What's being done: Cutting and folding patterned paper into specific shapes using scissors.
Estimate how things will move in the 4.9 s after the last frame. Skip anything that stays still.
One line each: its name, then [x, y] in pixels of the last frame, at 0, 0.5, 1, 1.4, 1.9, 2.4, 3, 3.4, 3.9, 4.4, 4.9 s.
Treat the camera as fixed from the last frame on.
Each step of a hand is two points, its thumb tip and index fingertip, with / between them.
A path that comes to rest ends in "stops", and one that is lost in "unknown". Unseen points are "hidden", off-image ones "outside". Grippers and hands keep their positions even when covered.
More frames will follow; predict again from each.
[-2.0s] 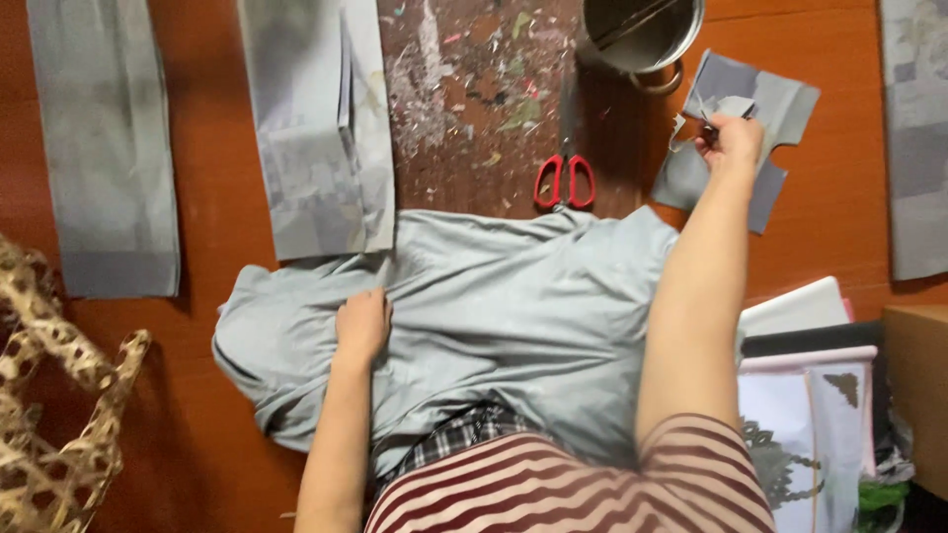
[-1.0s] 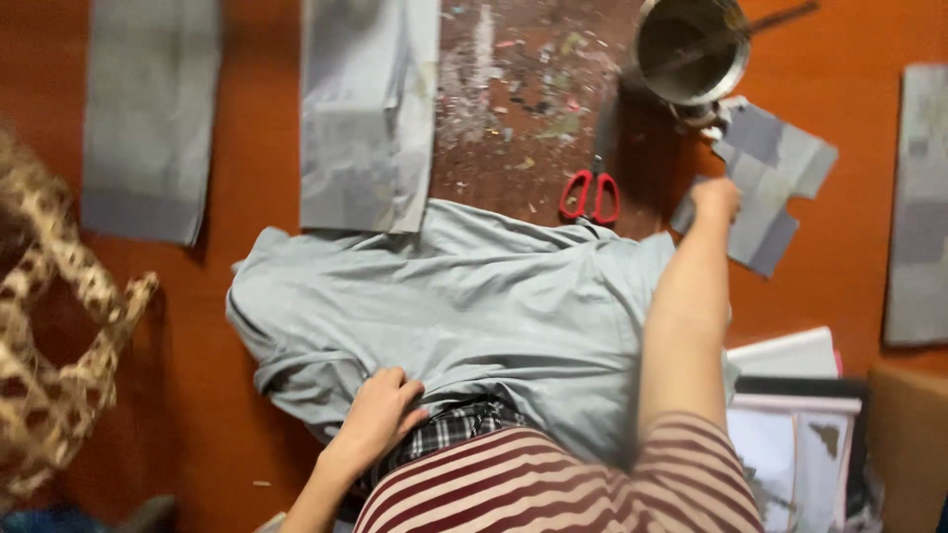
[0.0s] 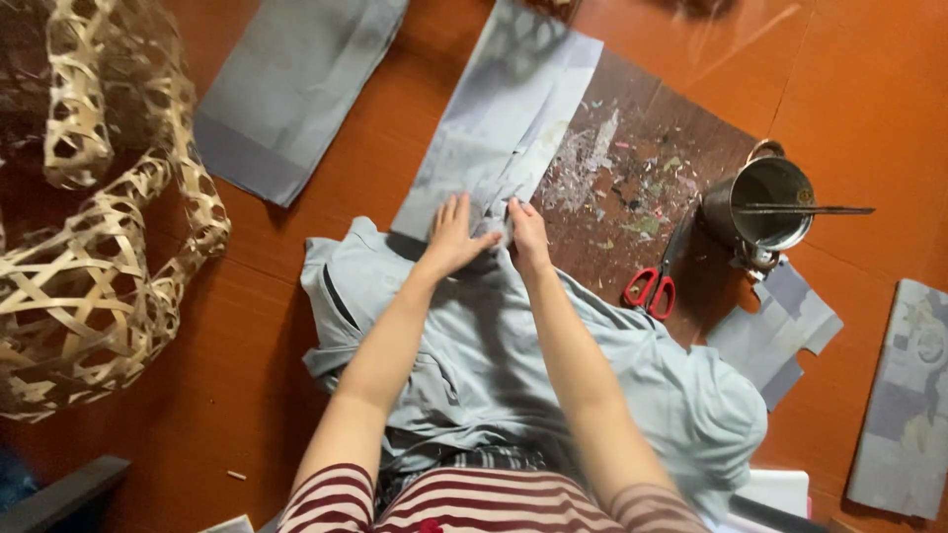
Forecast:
red-handled scissors: [662, 268] [662, 268] [662, 268] [680, 280] [595, 293] [522, 274] [513, 257] [518, 226] [518, 219] [532, 189] [546, 158]
grey-lilac patterned paper stack: [501, 130] [539, 149] [553, 173] [562, 175] [530, 163] [525, 164] [520, 158] [524, 148] [522, 151] [530, 134] [526, 145]
left hand: [498, 236]/[464, 191] [470, 218]/[475, 209] [445, 217]/[448, 219] [455, 227]/[451, 214] [472, 226]/[473, 229] [472, 227]/[482, 229] [487, 233]/[481, 228] [489, 234]/[486, 228] [486, 234]/[477, 221] [494, 231]/[486, 217] [496, 233]/[487, 218]
right hand: [514, 198]/[502, 200] [579, 212]/[568, 212] [650, 280]/[649, 281] [645, 299]/[680, 283] [586, 299]/[564, 304] [514, 285]/[492, 294] [505, 266]/[486, 282] [510, 236]/[488, 251] [514, 226]/[498, 248] [521, 196]/[510, 219] [537, 167]/[523, 188]

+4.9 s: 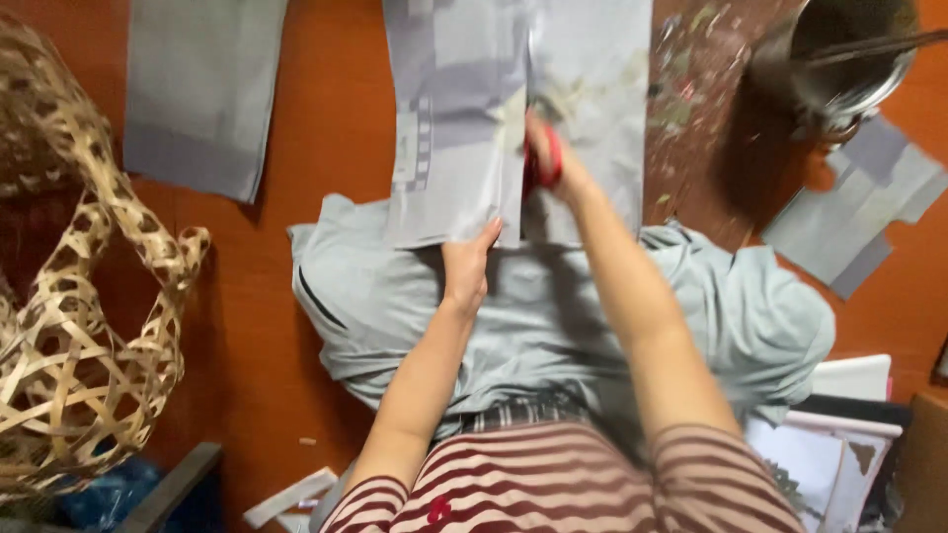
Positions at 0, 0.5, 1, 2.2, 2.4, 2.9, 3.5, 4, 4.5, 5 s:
red-handled scissors: [535, 118] [543, 66] [543, 8] [527, 101] [575, 104] [611, 131] [594, 128] [591, 125] [635, 150] [550, 220]
grey-lilac patterned paper stack: [507, 107] [510, 92] [514, 52] [499, 40] [534, 62] [559, 61] [540, 63] [539, 61] [508, 96] [538, 103]
left hand: [498, 224]/[485, 204] [506, 223]/[491, 199] [506, 199]/[496, 178] [501, 188]/[497, 177] [528, 218]/[533, 220] [491, 134]/[498, 134] [508, 60]/[478, 52] [514, 56]/[502, 52] [497, 125]/[494, 118] [518, 134]/[519, 137]
right hand: [531, 117]/[522, 145] [535, 64]/[533, 96] [531, 4]/[538, 42] [506, 119]/[516, 107] [553, 132]/[564, 111] [595, 151]/[610, 126] [597, 138]/[601, 123] [593, 141]/[599, 126] [612, 165]/[625, 151] [548, 217]/[535, 233]

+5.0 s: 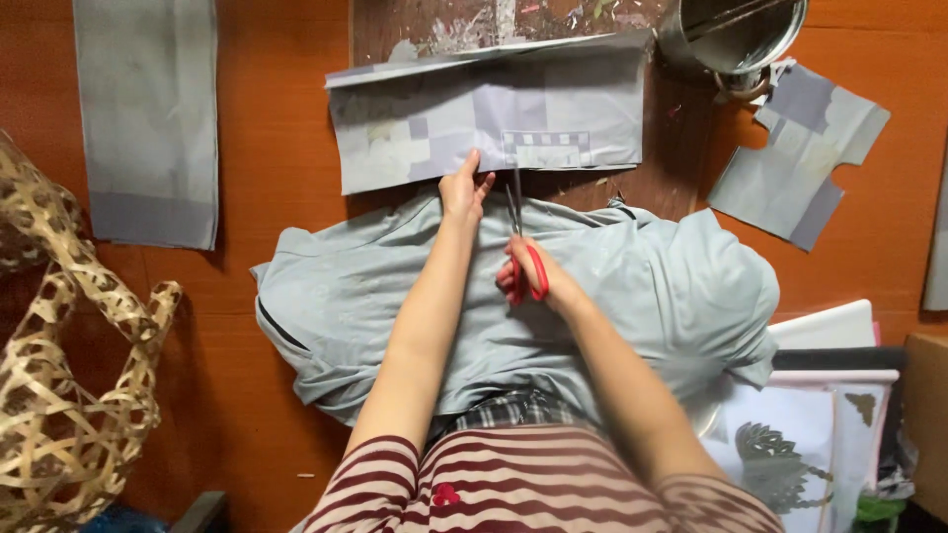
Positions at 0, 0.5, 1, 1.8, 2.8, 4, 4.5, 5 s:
red-handled scissors: [518, 237] [508, 209] [505, 189] [501, 154] [687, 152] [667, 187] stops
grey-lilac patterned paper stack: [489, 118] [496, 130] [493, 139] [484, 146] [492, 142] [585, 139] stops
left hand: [475, 153]/[477, 155] [483, 167]/[482, 167] [480, 173]/[481, 176] [482, 185]/[482, 179] [525, 182]/[528, 184] [549, 88]/[566, 63] [550, 107]/[565, 78] [542, 141]/[554, 125]
right hand: [515, 235]/[506, 251] [495, 206]/[498, 226] [494, 189]/[492, 206] [486, 149]/[495, 172] [684, 172]/[698, 166] [634, 153]/[647, 137] [638, 154]/[653, 137] [651, 140]/[670, 113]

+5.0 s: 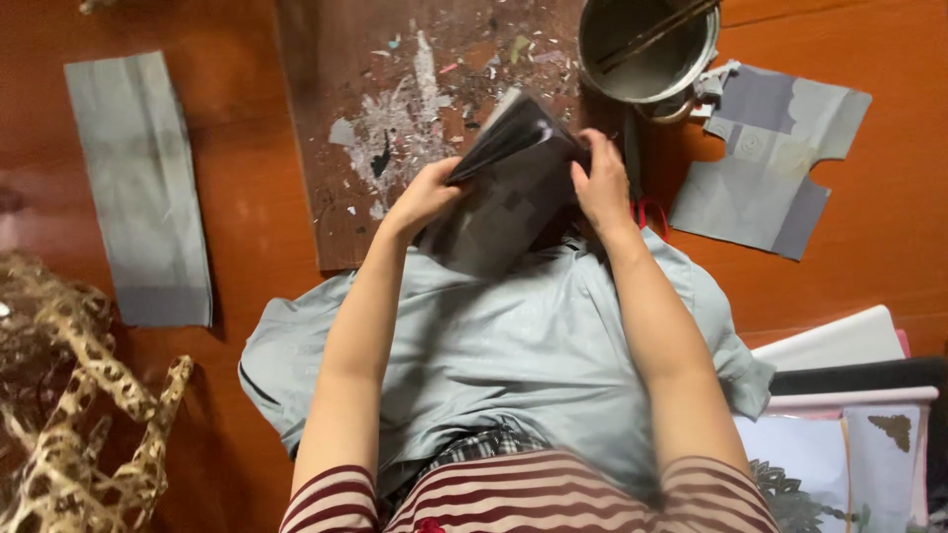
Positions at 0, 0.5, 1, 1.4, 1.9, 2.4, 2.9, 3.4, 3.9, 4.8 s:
grey-lilac patterned paper stack: [507, 185] [482, 169] [495, 168] [459, 170] [488, 166] [468, 157] [477, 160] [478, 159] [504, 155] [577, 95]
left hand: [466, 189]/[475, 171] [419, 202]/[445, 198] [426, 198]/[435, 196] [482, 213]/[499, 211] [516, 241]/[505, 217] [483, 200]/[490, 195] [484, 197]/[488, 189] [507, 217]/[512, 195] [501, 313]/[493, 281] [196, 310]/[195, 306]
right hand: [573, 165]/[582, 136] [520, 204]/[515, 191] [535, 197]/[529, 190] [499, 228]/[496, 220] [515, 198]/[515, 215] [494, 213]/[493, 199] [512, 203]/[510, 190] [516, 197]/[508, 193] [531, 183]/[530, 169] [352, 367]/[354, 365]

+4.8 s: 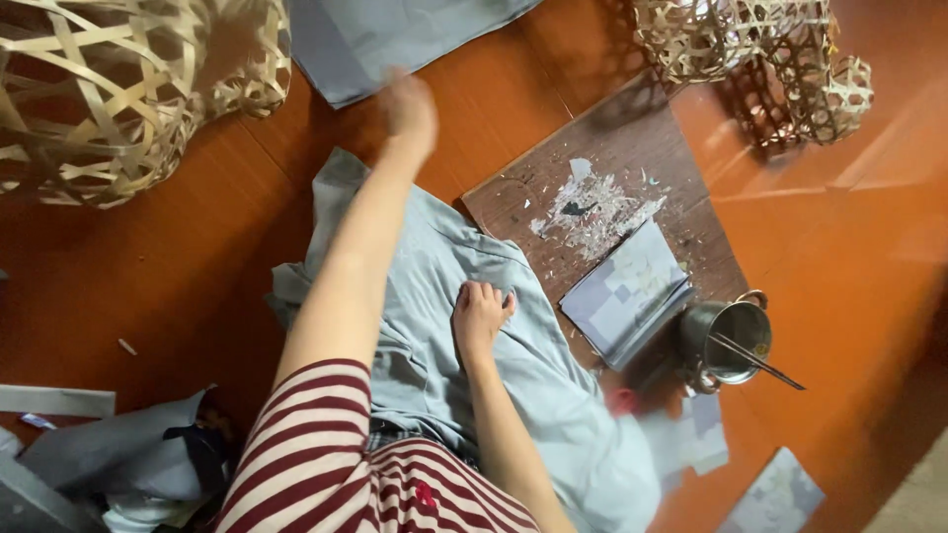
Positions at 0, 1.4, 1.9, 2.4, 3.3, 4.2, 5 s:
grey-green patterned paper sheets: [393, 33] [569, 182] [605, 243] [590, 257] [626, 265] [650, 289] [641, 246]
left hand: [421, 92]/[412, 83] [571, 266]/[585, 221] [562, 304]/[566, 264] [542, 300]/[551, 282] [512, 259]/[518, 245] [535, 293]/[538, 282] [500, 265]/[506, 253]
right hand: [465, 288]/[464, 288] [552, 330]/[548, 326] [566, 350]/[607, 336] [615, 343]/[606, 337] [612, 379]/[629, 374] [548, 316]/[563, 299] [630, 363]/[626, 354]

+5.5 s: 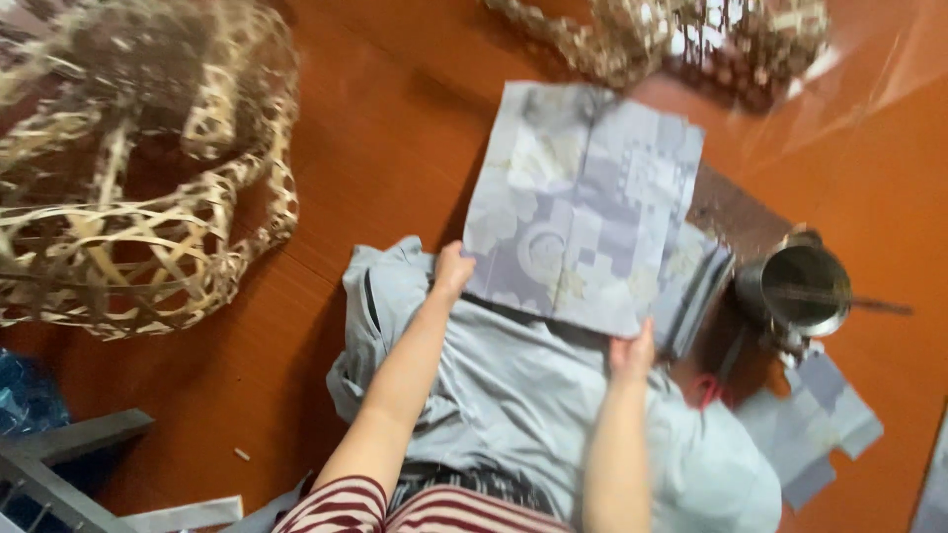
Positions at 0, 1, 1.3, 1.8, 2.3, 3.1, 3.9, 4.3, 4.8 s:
red-handled scissors: [717, 376] [717, 376] [717, 376] [717, 376] [717, 376] [713, 372] [680, 380] [674, 374] [684, 373]
grey-green patterned paper sheets: [581, 207] [584, 212] [586, 213] [584, 221] [590, 208] [582, 213] [561, 212] [561, 205] [585, 211]
left hand: [473, 259]/[473, 250] [482, 258]/[474, 245] [478, 253]/[469, 246] [475, 247]/[470, 245] [478, 247]/[476, 243] [481, 259]/[479, 254] [457, 269]/[461, 264] [450, 263]/[458, 264] [488, 278]/[488, 285]
right hand: [648, 315]/[633, 300] [627, 329]/[632, 324] [627, 329]/[630, 325] [671, 337]/[681, 340] [710, 377]/[727, 384] [684, 386]/[733, 377] [649, 383]/[670, 377] stops

